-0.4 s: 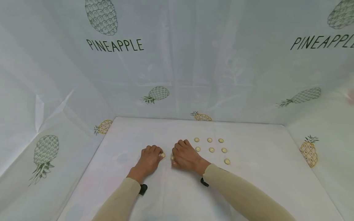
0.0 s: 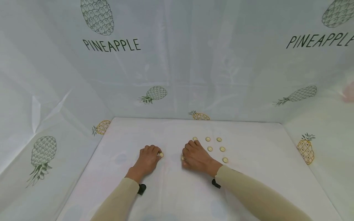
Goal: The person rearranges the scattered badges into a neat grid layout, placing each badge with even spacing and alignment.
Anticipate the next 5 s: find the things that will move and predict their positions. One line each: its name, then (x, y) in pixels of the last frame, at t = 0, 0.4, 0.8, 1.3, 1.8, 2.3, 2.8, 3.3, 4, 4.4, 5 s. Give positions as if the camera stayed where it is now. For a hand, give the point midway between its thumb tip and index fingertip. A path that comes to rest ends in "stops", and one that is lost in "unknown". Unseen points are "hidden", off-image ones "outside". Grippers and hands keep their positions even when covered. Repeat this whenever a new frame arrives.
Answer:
round yellow badge: (183, 158) (196, 159) (209, 159) (212, 160) stops
round yellow badge: (161, 155) (161, 155) (161, 154) (161, 154) (161, 155) (161, 155) (161, 155) (162, 155) (163, 155) (163, 154) (184, 156)
left hand: (161, 157) (160, 157) (160, 157) (160, 157) (160, 157) (160, 157) (160, 157) (162, 157) (161, 156) (161, 155) (183, 157)
right hand: (187, 160) (200, 160) (213, 161) stops

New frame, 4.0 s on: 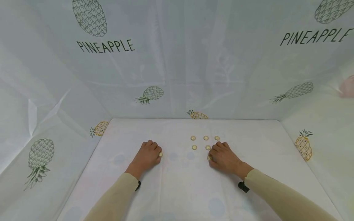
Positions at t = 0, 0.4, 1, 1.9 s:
round yellow badge: (160, 155) (161, 154) (182, 155) (195, 158)
left hand: (159, 156) (159, 155) (181, 156) (196, 160)

